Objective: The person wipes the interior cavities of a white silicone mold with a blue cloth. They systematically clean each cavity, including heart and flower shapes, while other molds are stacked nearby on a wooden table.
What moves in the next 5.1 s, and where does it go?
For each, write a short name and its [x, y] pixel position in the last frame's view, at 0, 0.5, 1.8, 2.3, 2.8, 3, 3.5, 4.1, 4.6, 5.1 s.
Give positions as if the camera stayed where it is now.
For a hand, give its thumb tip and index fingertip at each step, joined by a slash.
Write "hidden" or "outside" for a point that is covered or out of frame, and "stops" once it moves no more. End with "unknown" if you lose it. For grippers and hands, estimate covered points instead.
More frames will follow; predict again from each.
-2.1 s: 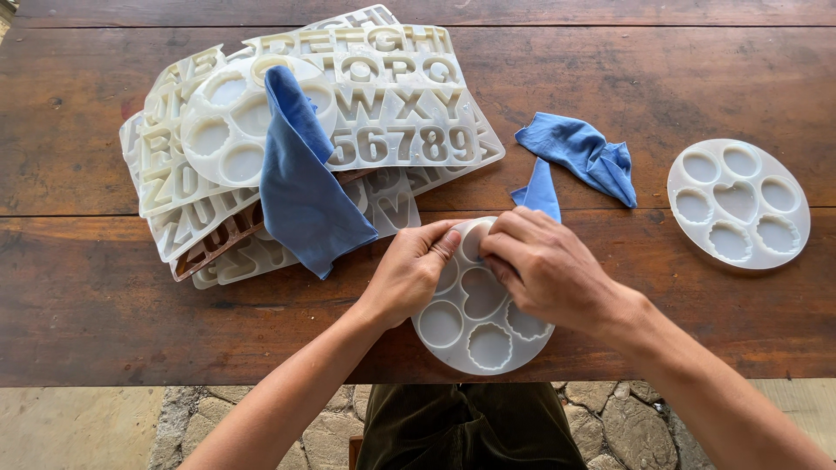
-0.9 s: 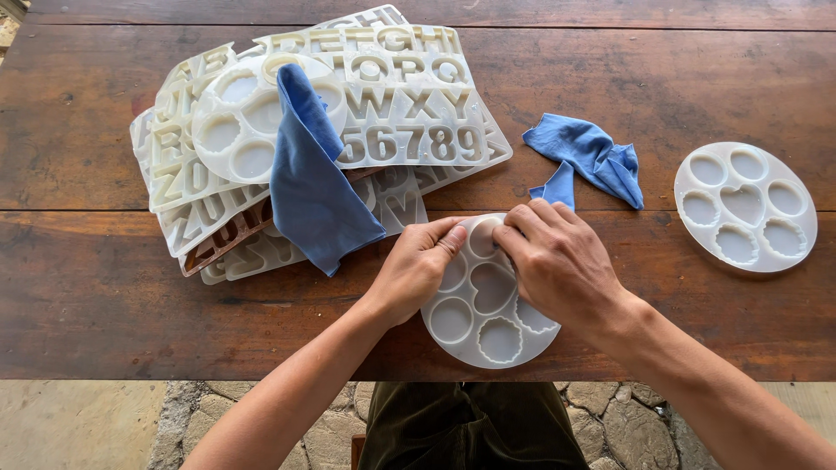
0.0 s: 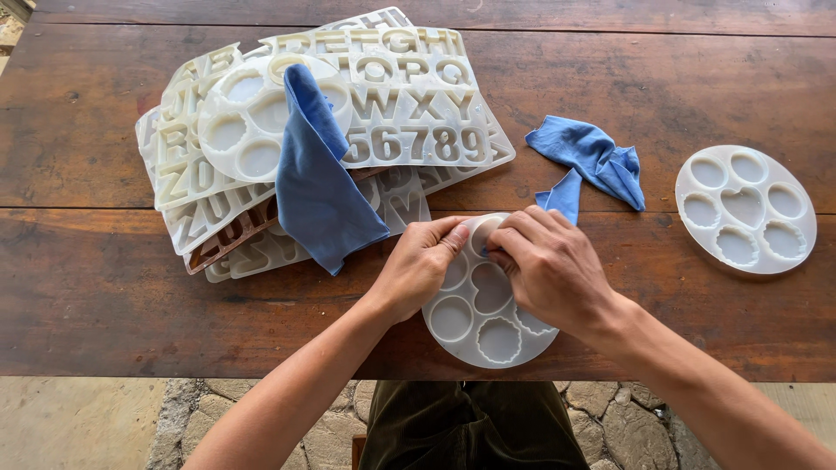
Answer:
small blue cloth: [558, 200] [563, 194] [561, 194] [559, 211] [560, 212] [551, 212] [563, 199] [550, 212] [568, 201] [567, 225]
right hand: [489, 248]/[495, 248] [489, 215]/[496, 218] [502, 232]/[504, 231] [499, 257]/[486, 244] [484, 247]/[480, 252] [469, 243]/[468, 242] [499, 215]/[501, 216] [470, 241]/[471, 239] [498, 217]/[499, 218] [577, 180]/[559, 183]

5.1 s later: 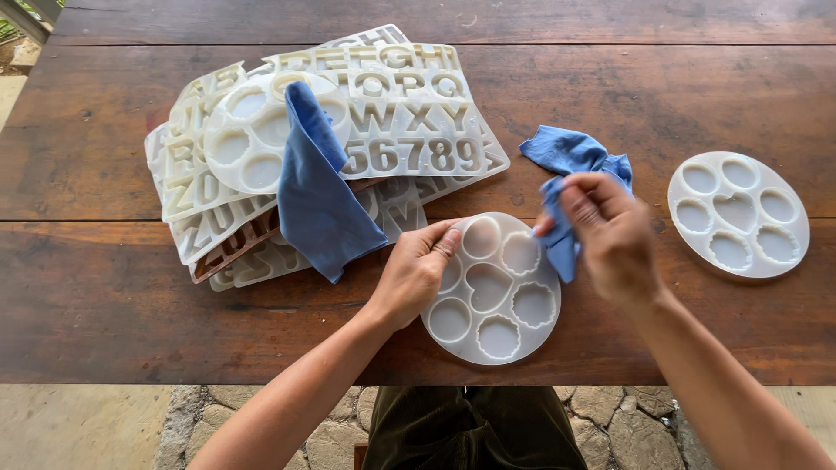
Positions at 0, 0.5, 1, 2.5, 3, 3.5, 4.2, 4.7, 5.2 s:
small blue cloth: [559, 232] [589, 226] [511, 220] [500, 236] [501, 250] [500, 251] [497, 251] [539, 221] [487, 239]
right hand: [567, 188]/[550, 191] [609, 180]/[622, 165] [512, 236]/[490, 221] [500, 235]/[493, 231] [498, 255]/[487, 243] [499, 253]/[500, 243] [499, 251]/[499, 241] [540, 197]/[540, 189] [464, 237]/[464, 226]

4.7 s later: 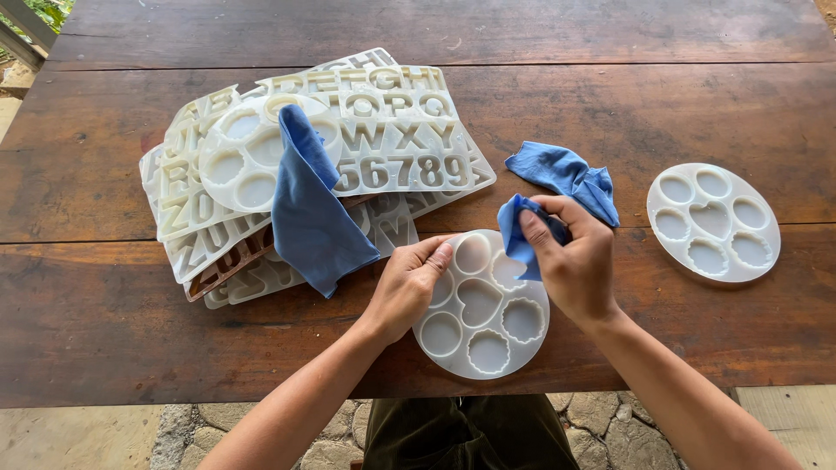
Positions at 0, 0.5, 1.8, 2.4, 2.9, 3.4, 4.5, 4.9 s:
round white silicone mold: [479, 303] [473, 303] [472, 274] [470, 277] [472, 280] [469, 275] stops
small blue cloth: [525, 234] [476, 252] [495, 261] [465, 260] [482, 283] [479, 272] [481, 273] [472, 258]
left hand: [450, 241]/[474, 230] [443, 242]/[468, 233] [447, 248]/[468, 242] [432, 231]/[456, 236] [433, 232]/[459, 238] [435, 231]/[460, 240] [436, 229]/[462, 240] [429, 233]/[457, 244]
right hand: [525, 210]/[524, 203] [453, 251]/[453, 240] [480, 265]/[486, 237] [467, 271]/[454, 266] [478, 295]/[465, 290] [464, 268]/[463, 257] [480, 273]/[471, 261] [475, 255]/[465, 249]

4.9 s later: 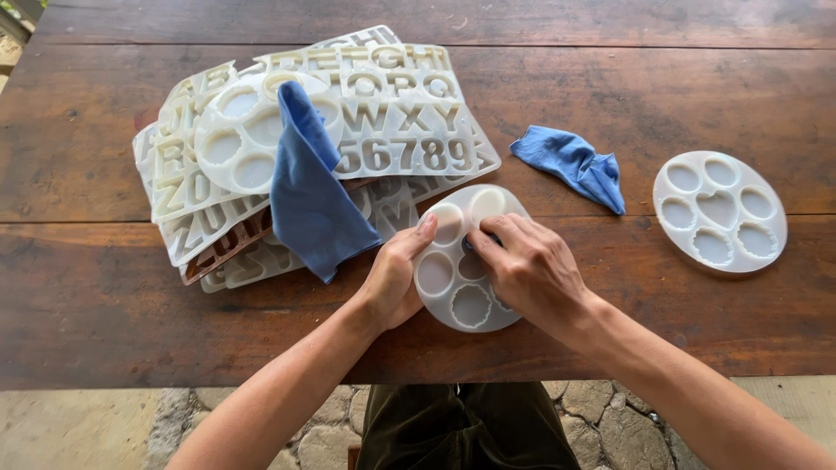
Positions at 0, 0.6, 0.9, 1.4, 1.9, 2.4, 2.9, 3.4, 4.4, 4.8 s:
small blue cloth: [477, 245] [493, 283] [493, 267] [503, 297] [482, 275] [480, 270] [478, 285] [473, 281] [499, 295] [509, 300]
left hand: [433, 219]/[461, 231] [437, 218]/[468, 230] [434, 218]/[466, 230] [441, 218]/[474, 232] [449, 222]/[477, 236] [462, 229]/[479, 222] [466, 240]/[481, 214] [449, 270]/[479, 216] [468, 261]/[472, 214] [469, 260]/[474, 214]
right hand: [480, 242]/[470, 236] [483, 258]/[480, 252] [484, 244]/[481, 241] [495, 276]/[488, 268] [467, 283]/[457, 280] [482, 268]/[483, 262] [462, 285]/[451, 275] [469, 284]/[456, 279] [500, 276]/[484, 284] [508, 260]/[495, 270]

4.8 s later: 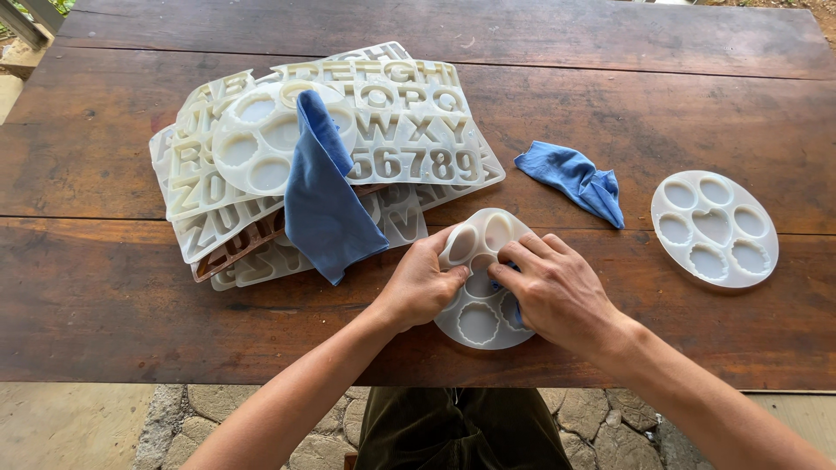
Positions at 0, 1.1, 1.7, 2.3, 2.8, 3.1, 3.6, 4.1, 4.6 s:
small blue cloth: [512, 308] [483, 292] [492, 281] [497, 268] [505, 289] [502, 271] [497, 293] [496, 279] [506, 281]
left hand: [474, 268]/[480, 224] [469, 266]/[484, 237] [471, 269]/[483, 235] [472, 268]/[483, 230] [472, 270]/[484, 218] [473, 267]/[482, 220] [467, 268]/[477, 213] [471, 265]/[479, 215] [464, 264]/[467, 203]
right hand: [512, 269]/[500, 279] [468, 286]/[466, 279] [473, 279]/[480, 266] [479, 260]/[494, 253] [493, 289]/[485, 272] [484, 264]/[483, 248] [481, 290]/[466, 279] [473, 269]/[477, 261] [487, 274]/[495, 261]

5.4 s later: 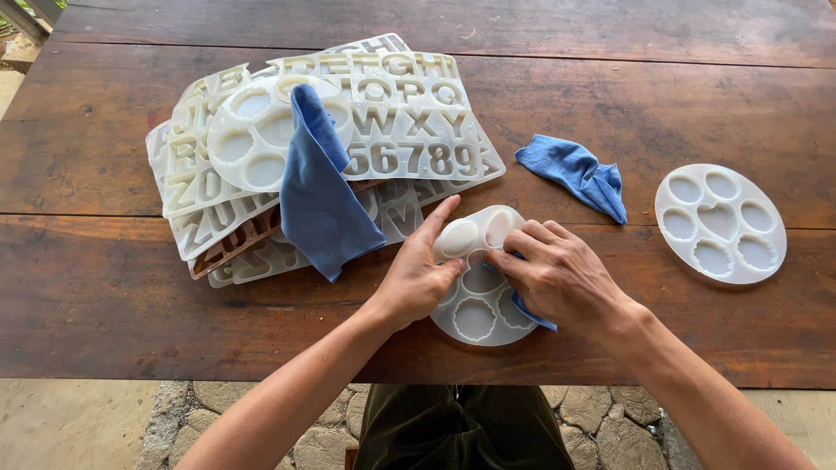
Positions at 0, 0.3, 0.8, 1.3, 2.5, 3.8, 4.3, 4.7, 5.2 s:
round white silicone mold: [485, 274] [484, 274] [485, 274] [484, 268] [484, 247] [488, 251] [487, 252] [484, 249] [489, 258]
small blue cloth: [525, 304] [525, 310] [507, 292] [548, 266] [508, 249] [492, 272] [493, 267] [490, 258] [483, 272]
left hand: [464, 260]/[458, 192] [464, 262]/[459, 194] [464, 261]/[461, 193] [468, 255]/[461, 199] [468, 246]/[481, 229] [462, 239]/[471, 232] [459, 240]/[466, 229] [459, 235]/[467, 225] [466, 239]/[476, 223]
right hand: [501, 260]/[496, 261] [504, 285]/[496, 278] [492, 287]/[484, 281] [535, 220]/[538, 221] [488, 241]/[489, 232] [495, 275]/[490, 277] [513, 276]/[503, 279] [476, 264]/[477, 254] [503, 277]/[504, 289]

